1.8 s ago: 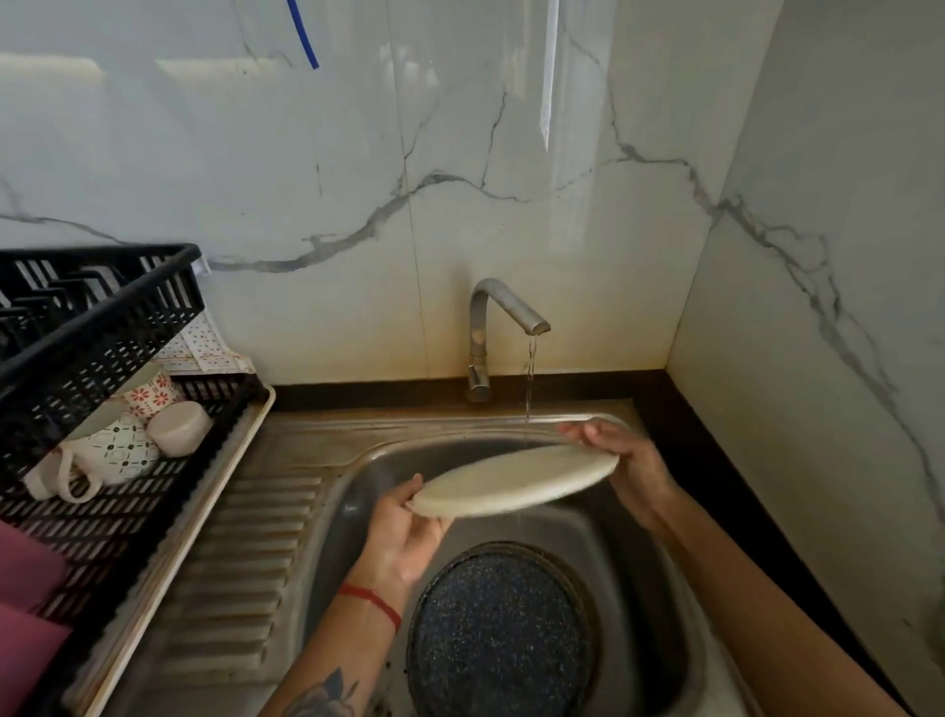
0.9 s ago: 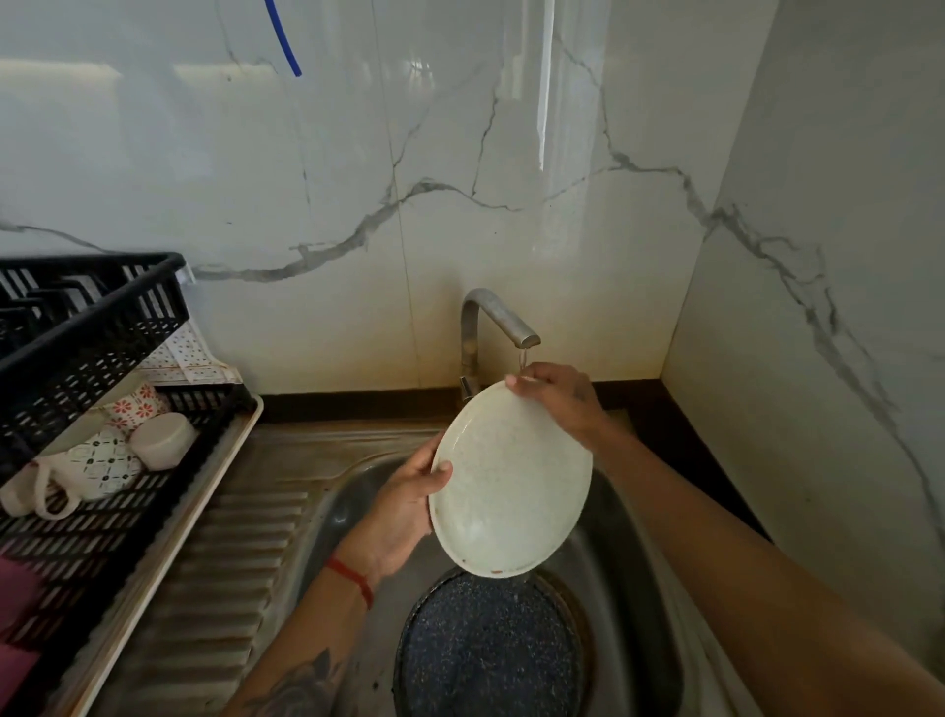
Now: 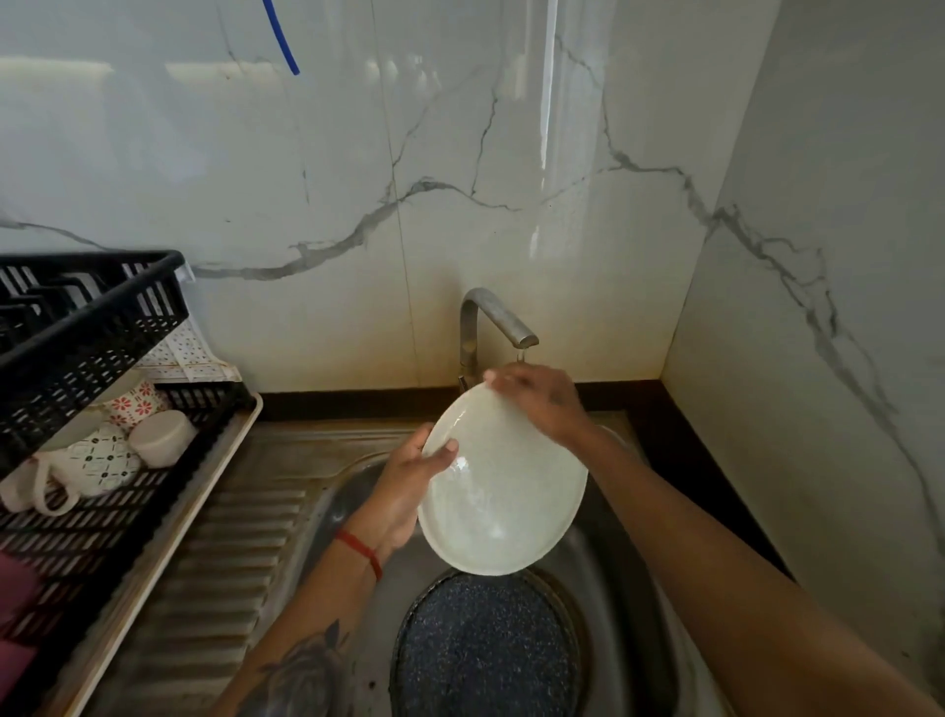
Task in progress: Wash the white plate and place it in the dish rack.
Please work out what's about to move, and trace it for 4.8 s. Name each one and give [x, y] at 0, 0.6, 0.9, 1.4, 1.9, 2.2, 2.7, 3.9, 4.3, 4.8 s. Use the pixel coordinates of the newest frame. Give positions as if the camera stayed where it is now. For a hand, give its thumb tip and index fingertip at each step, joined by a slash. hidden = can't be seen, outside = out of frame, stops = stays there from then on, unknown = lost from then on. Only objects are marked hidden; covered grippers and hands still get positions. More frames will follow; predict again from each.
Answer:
white plate: [502, 479] [509, 446] [515, 441] [499, 446] [498, 486] [507, 490] [526, 480] [521, 483] [497, 444] [329, 300]
left hand: [457, 441]/[460, 424] [414, 438]/[450, 434] [429, 446]/[465, 443] [419, 457]/[450, 458] [409, 480]/[444, 476] [403, 481]/[459, 494] [440, 455]/[443, 441] [446, 490]/[415, 431] [417, 456]/[392, 419] [199, 269]/[214, 268]
right hand: [488, 368]/[488, 380] [470, 430]/[468, 379] [443, 464]/[448, 407] [478, 460]/[498, 401] [577, 439]/[570, 446] [605, 450]/[575, 462] [609, 460]/[611, 431] [587, 493]/[593, 463] [589, 426]/[594, 415] [415, 204]/[427, 195]

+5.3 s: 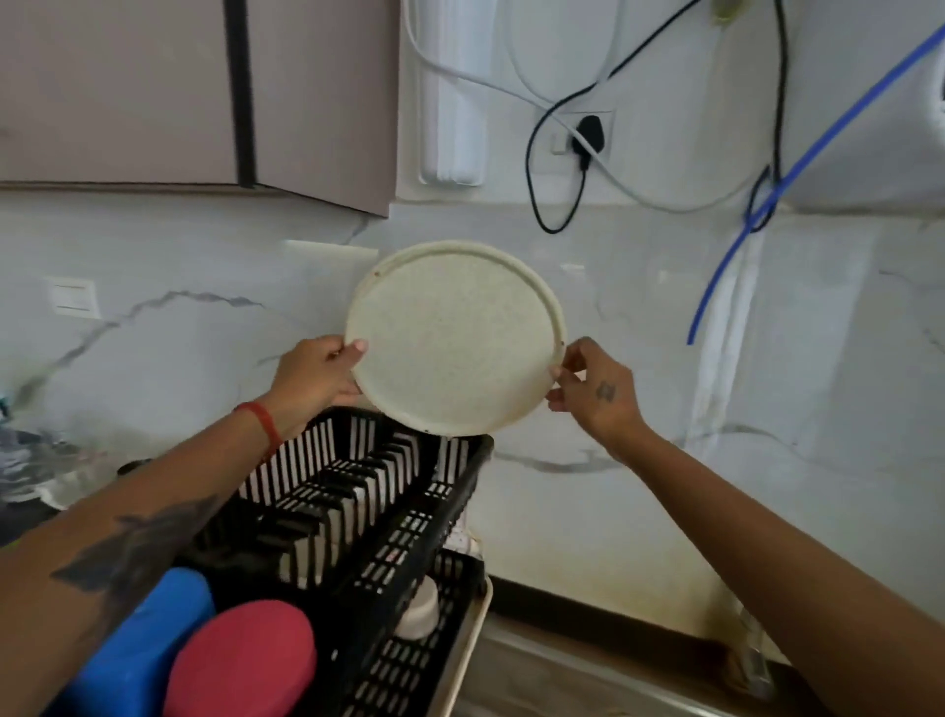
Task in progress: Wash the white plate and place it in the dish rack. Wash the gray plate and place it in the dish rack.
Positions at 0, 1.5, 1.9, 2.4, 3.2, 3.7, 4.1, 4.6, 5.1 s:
white plate: [455, 339] [416, 397] stops
left hand: [367, 340]/[370, 348] [428, 429]/[433, 384] [576, 532]/[585, 494] outside outside outside outside outside outside
right hand: [559, 366]/[560, 369] [495, 422]/[497, 385] [681, 537]/[667, 496] outside outside outside outside outside outside

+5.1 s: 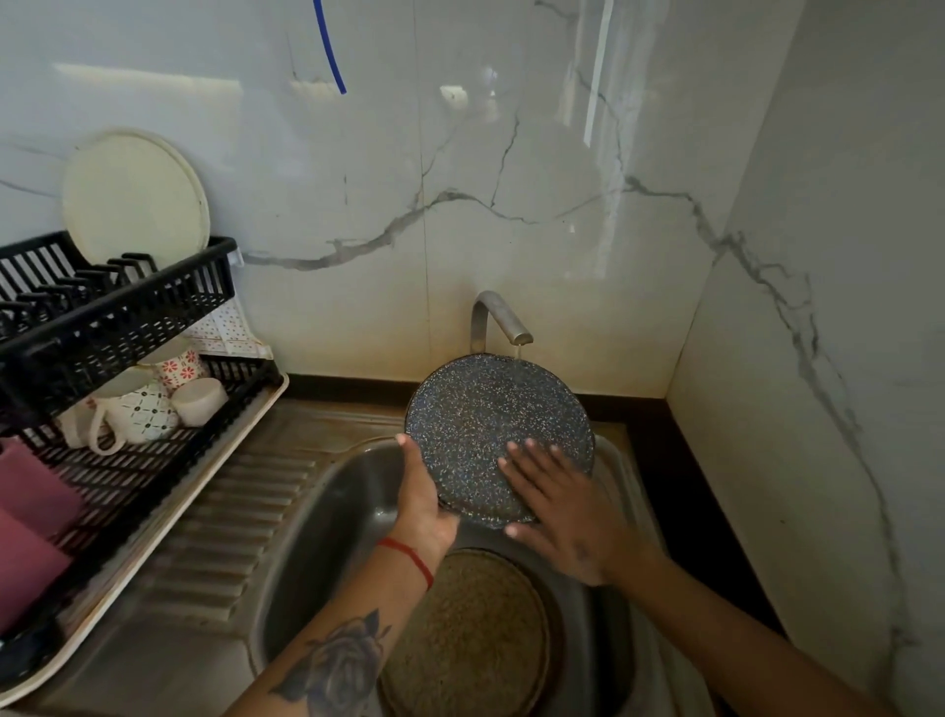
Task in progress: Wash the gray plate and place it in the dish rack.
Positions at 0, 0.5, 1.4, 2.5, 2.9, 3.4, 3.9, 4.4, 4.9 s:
gray speckled plate: [499, 439] [484, 430] [493, 437] [493, 446] [498, 461] [482, 463] [486, 453] [503, 464] [494, 447]
left hand: [409, 429]/[447, 451] [392, 430]/[418, 441] [409, 436]/[415, 430] [405, 453]/[393, 430] [399, 440]/[399, 420] [402, 470]/[405, 454] [405, 449]/[405, 445] [414, 443]/[416, 429] [405, 446]/[395, 430]
right hand: [509, 520]/[498, 456] [507, 517]/[484, 465] [500, 539]/[477, 481] [504, 532]/[479, 489] [503, 551]/[472, 509] [520, 529]/[497, 477] [507, 527]/[484, 484] [487, 551]/[459, 496] [489, 530]/[462, 485]

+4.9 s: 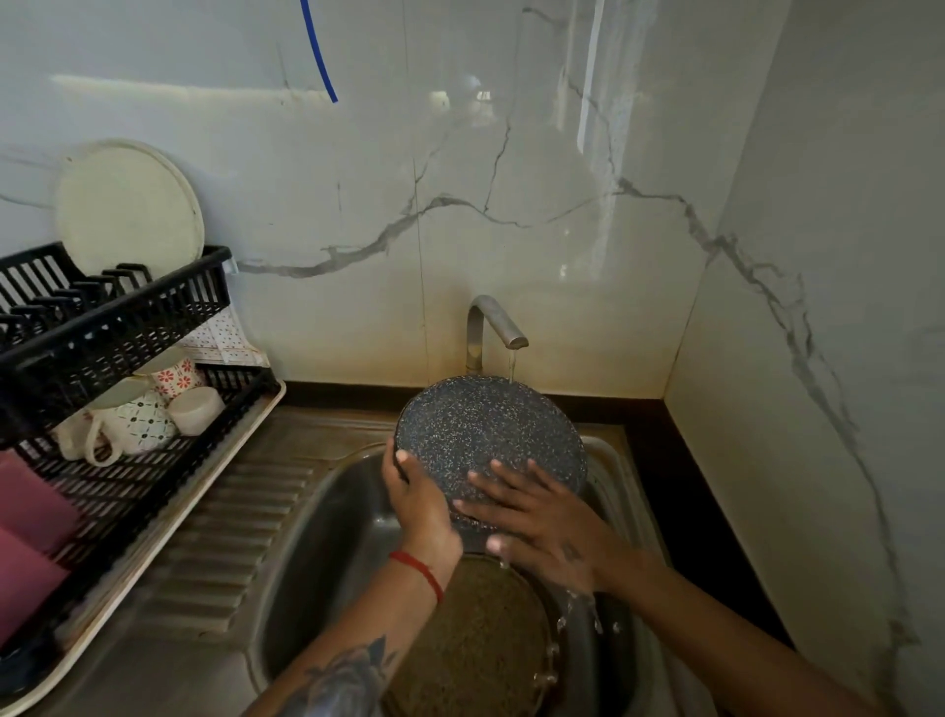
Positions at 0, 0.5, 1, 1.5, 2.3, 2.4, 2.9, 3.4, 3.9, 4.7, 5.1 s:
gray speckled plate: [490, 452] [517, 475] [534, 472] [477, 457] [480, 453] [484, 449] [480, 451] [480, 493] [503, 476] [485, 473] [493, 455]
left hand: [402, 452]/[392, 436] [417, 454]/[417, 445] [437, 461]/[478, 465] [402, 450]/[433, 450] [400, 445]/[439, 447] [407, 443]/[444, 443] [395, 444]/[426, 452] [429, 521]/[452, 525] [473, 466]/[475, 452] [463, 441]/[472, 431] [427, 429]/[429, 420]
right hand: [487, 536]/[459, 491] [434, 480]/[429, 429] [432, 449]/[458, 398] [501, 467]/[541, 428] [509, 478]/[503, 431] [507, 436]/[519, 390] [439, 560]/[424, 498] [520, 474]/[515, 446] [488, 422]/[494, 405] [445, 426]/[454, 412] [533, 379]/[550, 381]

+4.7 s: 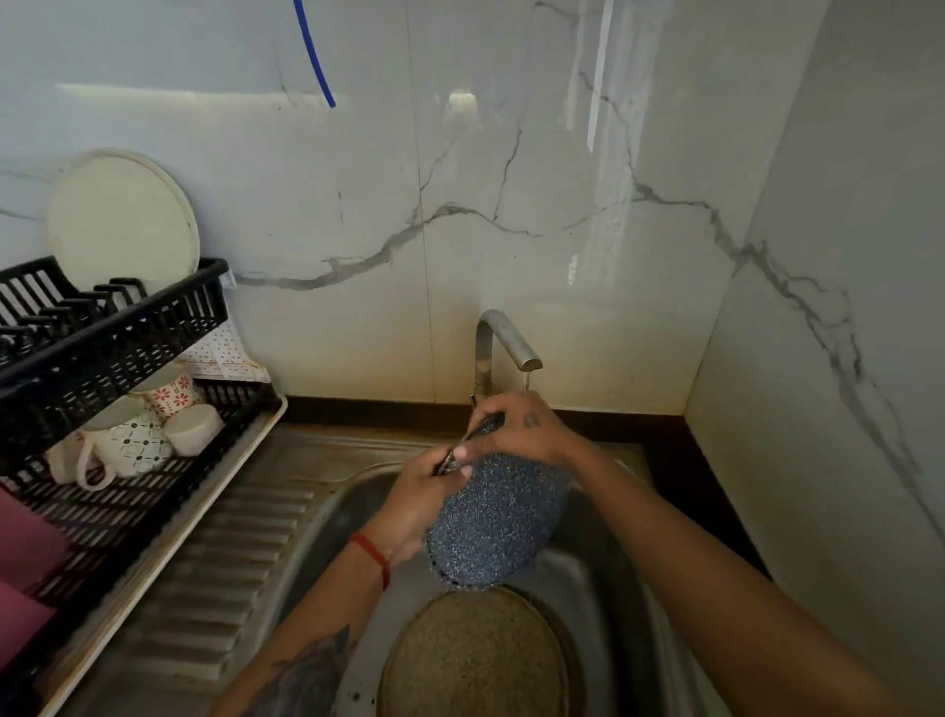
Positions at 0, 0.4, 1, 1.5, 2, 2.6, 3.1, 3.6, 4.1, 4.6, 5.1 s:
gray speckled plate: [496, 506] [504, 483] [502, 485] [493, 485] [485, 503] [506, 514] [533, 500] [562, 489] [510, 515] [461, 487] [319, 251]
left hand: [471, 470]/[482, 459] [433, 457]/[435, 446] [419, 475]/[445, 476] [412, 481]/[439, 485] [406, 496]/[433, 503] [414, 497]/[427, 488] [438, 490]/[435, 456] [510, 531]/[507, 508] [464, 528]/[419, 463] [377, 539]/[355, 471] [169, 263]/[149, 184]
right hand: [453, 455]/[462, 439] [547, 400]/[564, 400] [518, 425]/[535, 380] [533, 451]/[558, 404] [556, 487]/[587, 454] [590, 499]/[569, 499] [615, 481]/[635, 450] [621, 435]/[628, 414] [583, 509]/[554, 522] [544, 481]/[543, 479] [413, 302]/[409, 292]

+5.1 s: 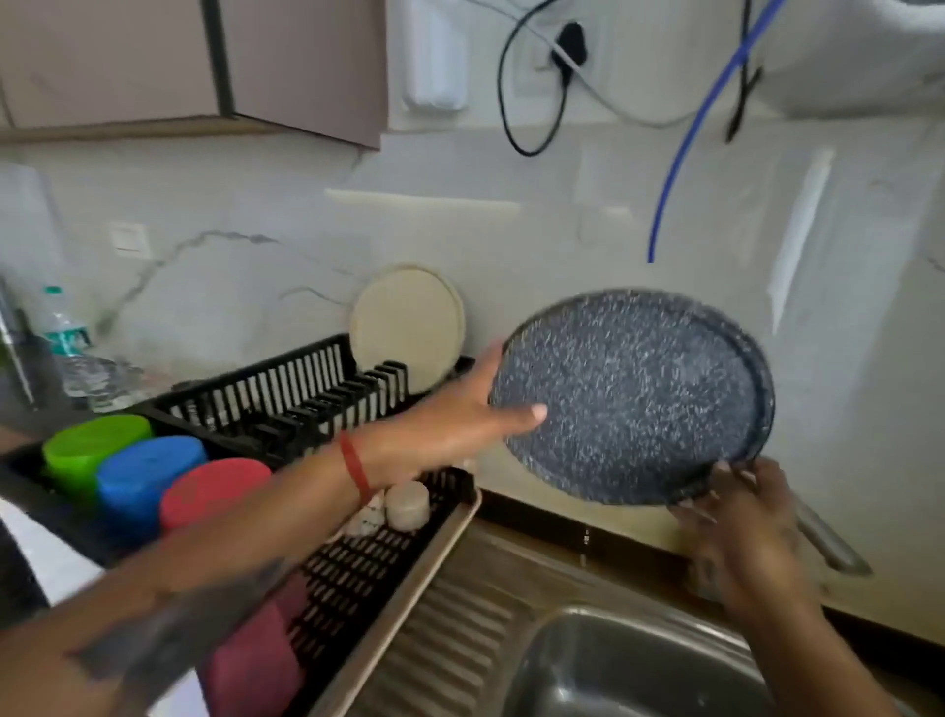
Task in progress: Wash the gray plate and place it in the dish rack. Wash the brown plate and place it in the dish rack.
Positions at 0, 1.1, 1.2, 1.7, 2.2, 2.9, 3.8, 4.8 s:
gray speckled plate: [632, 396] [392, 295] [394, 295] [390, 327] [402, 337] stops
left hand: [550, 406]/[540, 334] [322, 309]/[328, 272] [326, 310]/[334, 271] [335, 341]/[337, 305] [401, 359]/[409, 316] [588, 633]/[589, 577] outside [662, 683]/[666, 680]
right hand: [718, 465]/[713, 451] [447, 321]/[447, 316] [447, 320]/[448, 314] [434, 353]/[448, 318] [444, 352]/[468, 308] outside/[695, 672] outside outside

